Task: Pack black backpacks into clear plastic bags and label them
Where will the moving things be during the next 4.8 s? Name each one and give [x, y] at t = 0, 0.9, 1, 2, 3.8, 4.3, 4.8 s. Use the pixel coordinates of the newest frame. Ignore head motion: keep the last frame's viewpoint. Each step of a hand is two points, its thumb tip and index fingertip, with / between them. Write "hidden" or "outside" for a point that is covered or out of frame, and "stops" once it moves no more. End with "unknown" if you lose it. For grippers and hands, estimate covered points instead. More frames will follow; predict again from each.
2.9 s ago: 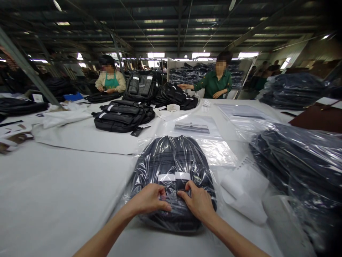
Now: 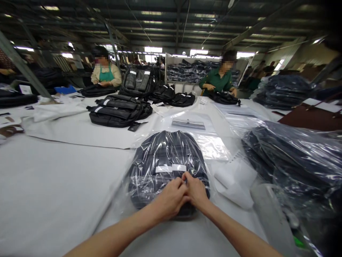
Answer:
black backpack in clear plastic bag: [169, 171] [168, 171] [168, 170] [172, 175] [168, 176] [164, 168] [163, 179]
left hand: [190, 201]/[189, 199] [187, 203]/[188, 189] [183, 197]/[185, 193] [168, 232]/[175, 229] [173, 251]/[180, 241] [197, 204]/[206, 198] outside/[151, 246]
right hand: [180, 180]/[183, 182] [215, 203]/[209, 199] [220, 200]/[215, 197] [250, 229]/[243, 223] [170, 216]/[169, 199] [162, 207]/[158, 188] unknown

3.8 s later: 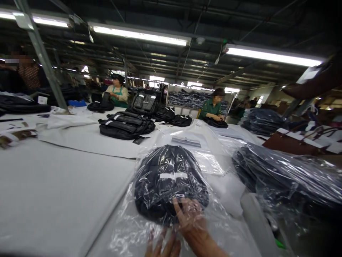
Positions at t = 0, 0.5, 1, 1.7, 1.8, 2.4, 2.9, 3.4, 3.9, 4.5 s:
black backpack in clear plastic bag: [171, 182] [167, 176] [169, 180] stops
left hand: outside/[180, 245] [195, 212]/[203, 205] [163, 251]/[161, 230] [142, 231]/[151, 224] [147, 237]/[151, 229] [163, 216]/[174, 212] [162, 220]/[176, 217] [161, 222]/[175, 219] [162, 219]/[174, 215] [112, 253]/[131, 214]
right hand: [172, 217]/[173, 200] [164, 213]/[162, 193] unknown

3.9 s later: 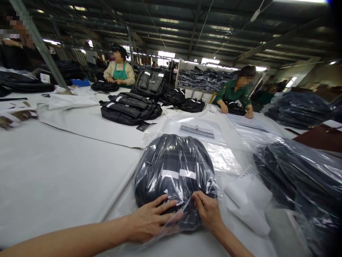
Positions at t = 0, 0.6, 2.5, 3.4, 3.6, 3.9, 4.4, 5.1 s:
black backpack in clear plastic bag: [175, 178] [176, 178] [173, 167] [178, 174] stops
left hand: [164, 231]/[179, 230] outside/[125, 226] [193, 192]/[187, 192] [195, 185]/[190, 193] [193, 184]/[187, 191] [191, 184]/[188, 191] [192, 184]/[191, 190] [200, 199]/[203, 200]
right hand: [195, 196]/[193, 202] [197, 196]/[195, 201] [195, 184]/[193, 193] [240, 216]/[232, 218] [238, 201]/[230, 207] [232, 198]/[231, 201] [205, 206]/[198, 195] [208, 203]/[200, 193]

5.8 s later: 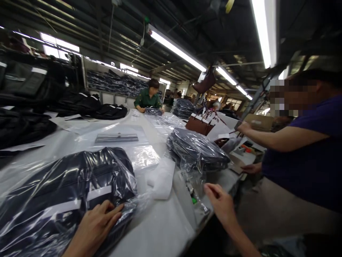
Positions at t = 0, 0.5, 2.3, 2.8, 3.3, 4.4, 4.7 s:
black backpack in clear plastic bag: [67, 203] [60, 217] [69, 216] [74, 213] [72, 213] [73, 211] [79, 209]
left hand: [118, 214]/[124, 207] [119, 214]/[124, 207] [111, 208]/[119, 204] [97, 200]/[103, 194] [96, 199]/[99, 194] [93, 200]/[93, 193] [87, 200]/[89, 196]
right hand: [203, 188]/[202, 188] [199, 203]/[201, 211] [137, 239]/[140, 246] [105, 205]/[108, 212] [111, 218]/[113, 222] [95, 201]/[98, 198] [85, 242]/[77, 229]

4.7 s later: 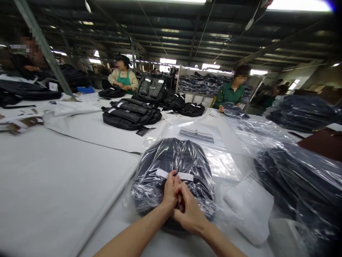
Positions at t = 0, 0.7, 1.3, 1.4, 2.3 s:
left hand: [177, 176]/[177, 173] [144, 208]/[146, 203] [149, 183]/[143, 192] [149, 183]/[143, 192] [156, 222]/[159, 193]
right hand: [178, 210]/[176, 197] [168, 208]/[167, 197] [168, 193]/[170, 198] [169, 193]/[171, 194] [160, 213]/[158, 195]

